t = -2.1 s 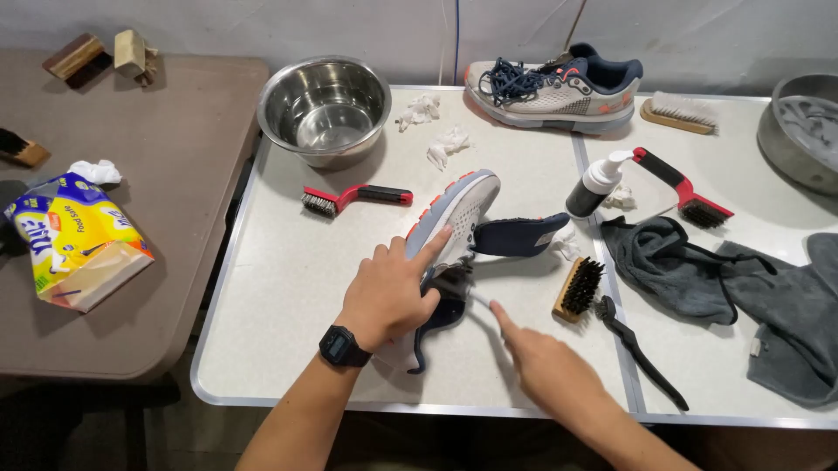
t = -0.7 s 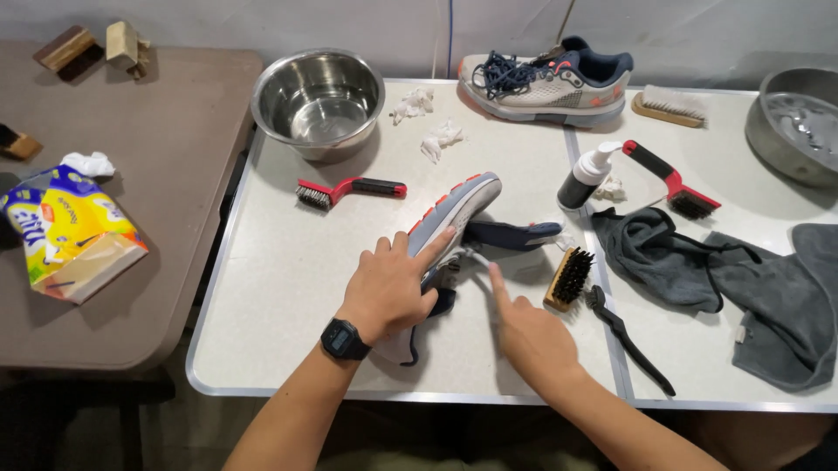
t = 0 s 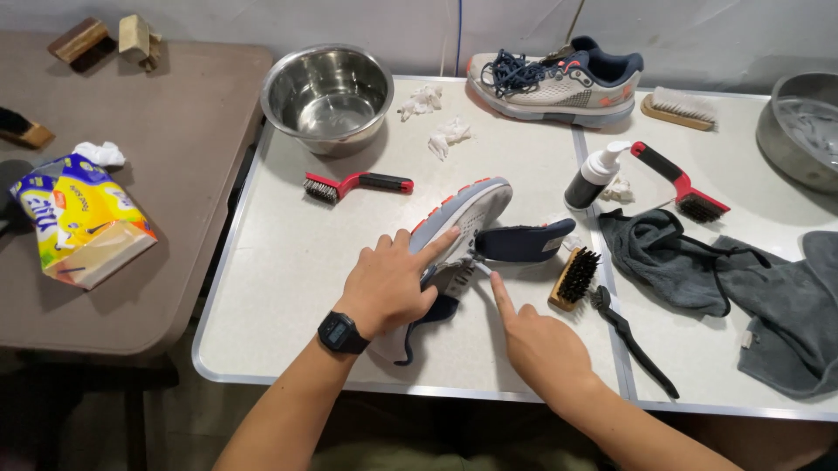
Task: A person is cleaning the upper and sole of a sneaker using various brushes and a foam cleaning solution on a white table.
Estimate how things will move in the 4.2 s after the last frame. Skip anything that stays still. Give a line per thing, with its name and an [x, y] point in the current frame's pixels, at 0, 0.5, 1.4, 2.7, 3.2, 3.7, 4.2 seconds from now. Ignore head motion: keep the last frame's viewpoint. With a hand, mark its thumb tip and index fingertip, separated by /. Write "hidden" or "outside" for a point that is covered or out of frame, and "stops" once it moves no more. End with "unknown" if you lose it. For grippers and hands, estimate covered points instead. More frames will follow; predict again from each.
unlaced grey sneaker with navy tongue: [445, 258] [445, 257] [442, 256] [437, 248] [438, 245] stops
long-handled light grey brush: [488, 271] [489, 271] [490, 270] [346, 97] [346, 100] [330, 9] [386, 81]
left hand: [432, 286]/[457, 230] [427, 285]/[453, 229] [427, 282]/[453, 226] [441, 285]/[457, 232] [439, 289]/[459, 229] [440, 291]/[461, 229] [435, 286]/[447, 249]
right hand: [529, 332]/[496, 277] [536, 334]/[499, 280] [515, 320]/[499, 274] [362, 116]/[358, 94] [358, 115]/[358, 103] [348, 55]/[347, 16] [405, 133]/[401, 88]

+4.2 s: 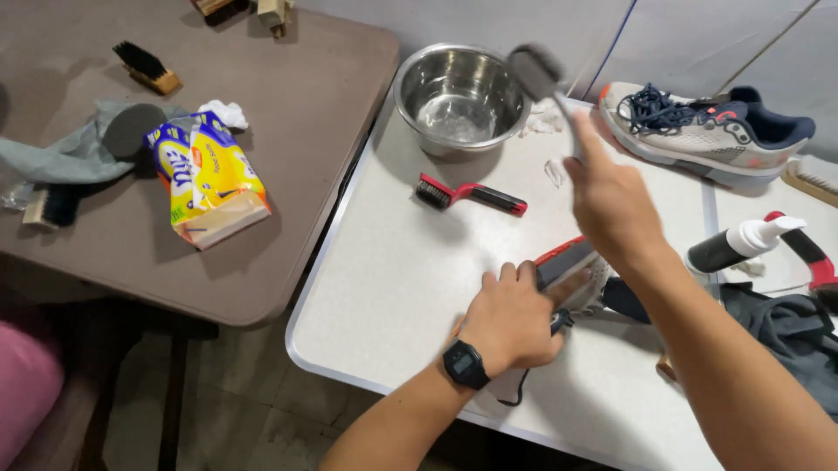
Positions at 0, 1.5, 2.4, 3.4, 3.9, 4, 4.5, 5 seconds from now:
long-handled light grey brush: [563, 105] [591, 317] [612, 312] [585, 338] [615, 323] [595, 334] [596, 330] [595, 315]
left hand: [561, 329]/[571, 289] [552, 326]/[587, 268] [551, 325]/[588, 269] [547, 320]/[582, 265] [552, 328]/[587, 272] [553, 327]/[587, 272] [552, 329]/[589, 271] [555, 333]/[589, 275]
right hand: [570, 163]/[576, 115] [614, 372]/[600, 327] [635, 362]/[620, 320] [619, 388]/[599, 347] [643, 373]/[631, 333] [628, 389]/[611, 348] [628, 376]/[613, 342] [617, 364]/[605, 325]

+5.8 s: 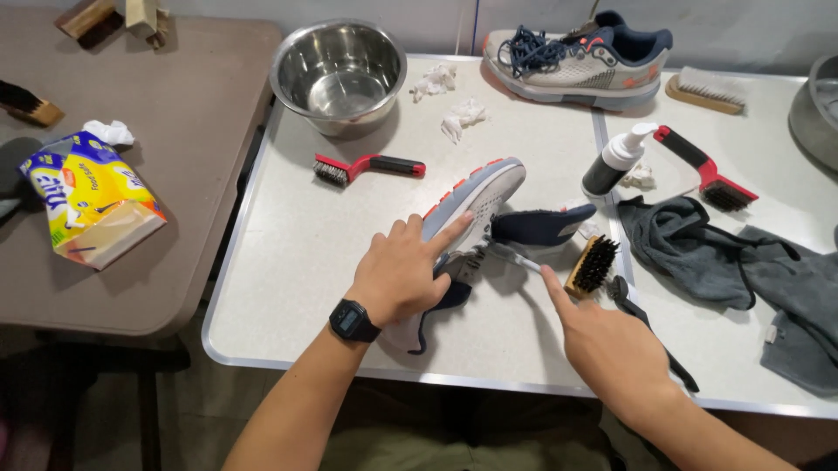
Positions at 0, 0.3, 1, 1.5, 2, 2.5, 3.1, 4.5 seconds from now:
long-handled light grey brush: [526, 263] [504, 247] [513, 247] [551, 263] [476, 280] [511, 253] [503, 251] [517, 258]
right hand: [590, 330]/[548, 270] [546, 299]/[510, 254] [542, 301]/[524, 252] [580, 322]/[566, 268] [511, 318]/[495, 283] [538, 294]/[531, 259] [521, 267]/[511, 258] [529, 264]/[514, 261]

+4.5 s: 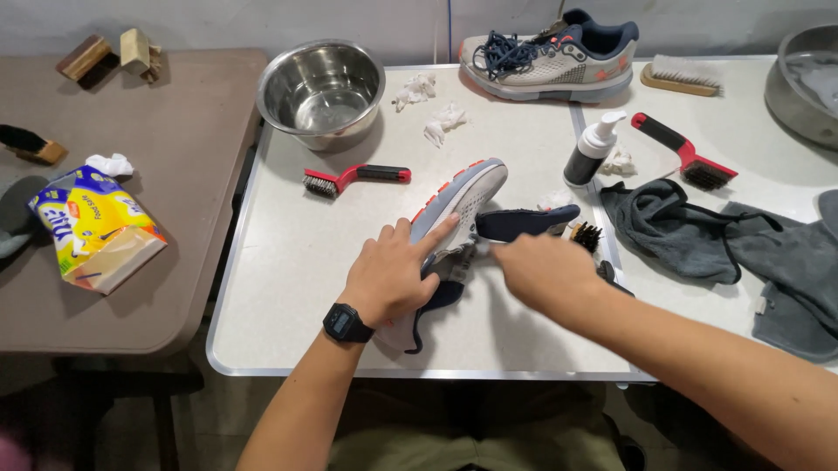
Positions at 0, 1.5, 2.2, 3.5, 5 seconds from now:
long-handled light grey brush: [487, 249] [542, 301] stops
crumpled dark grey cloth with black trim: [669, 232] [669, 232] [453, 254] [483, 269] [513, 286]
right hand: [510, 255]/[497, 254] [636, 256]/[654, 191] [454, 282]/[450, 270] [432, 285]/[436, 277] [528, 280]/[539, 309]

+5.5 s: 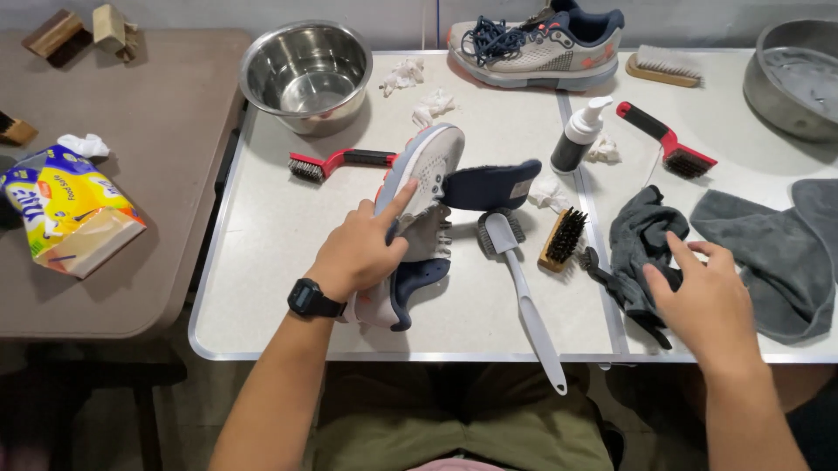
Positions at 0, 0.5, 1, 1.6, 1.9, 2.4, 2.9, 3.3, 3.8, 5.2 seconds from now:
unlaced grey sneaker with navy tongue: [416, 225] [374, 255] [369, 256] [393, 263] [408, 264] stops
long-handled light grey brush: [522, 294] [520, 293] [505, 295] [492, 285] [460, 297] [452, 307] [472, 327] [444, 332] [430, 332] [429, 329]
left hand: [398, 238]/[416, 181] [356, 252]/[355, 200] [358, 251]/[352, 204] [397, 280]/[402, 220] [408, 289]/[421, 231] [411, 293]/[426, 233] [404, 284]/[419, 227] [398, 280]/[409, 220] [405, 285]/[419, 226] [402, 283]/[416, 225]
right hand: [651, 270]/[671, 238] [550, 317]/[519, 291] [524, 316]/[515, 305] [520, 304]/[518, 285] [487, 319]/[482, 302] [490, 333]/[482, 324] [473, 330]/[450, 328] [421, 419]/[434, 363] [415, 442]/[454, 441] [389, 439]/[432, 427]

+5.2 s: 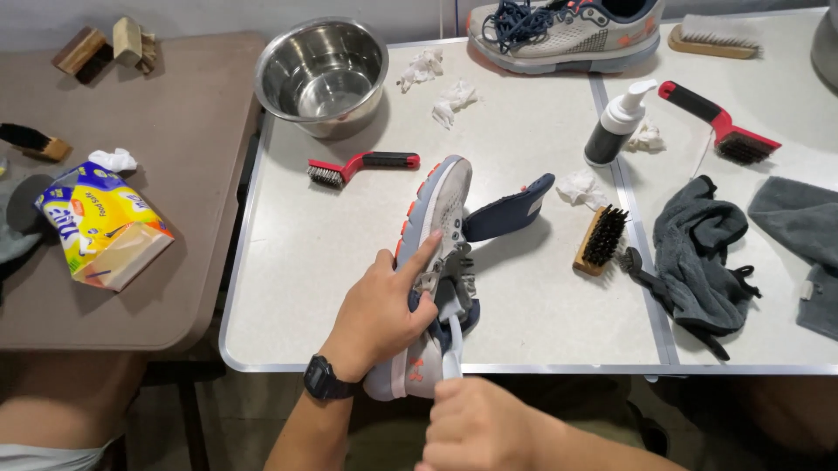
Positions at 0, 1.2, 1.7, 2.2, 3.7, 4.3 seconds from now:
long-handled light grey brush: [453, 353] [455, 309] [455, 324] [479, 341] [463, 347] [471, 322]
right hand: [415, 470]/[460, 454] [426, 398]/[461, 394] [423, 434]/[465, 425] [500, 452]/[517, 449] [485, 462]/[515, 448] [471, 413]/[501, 416]

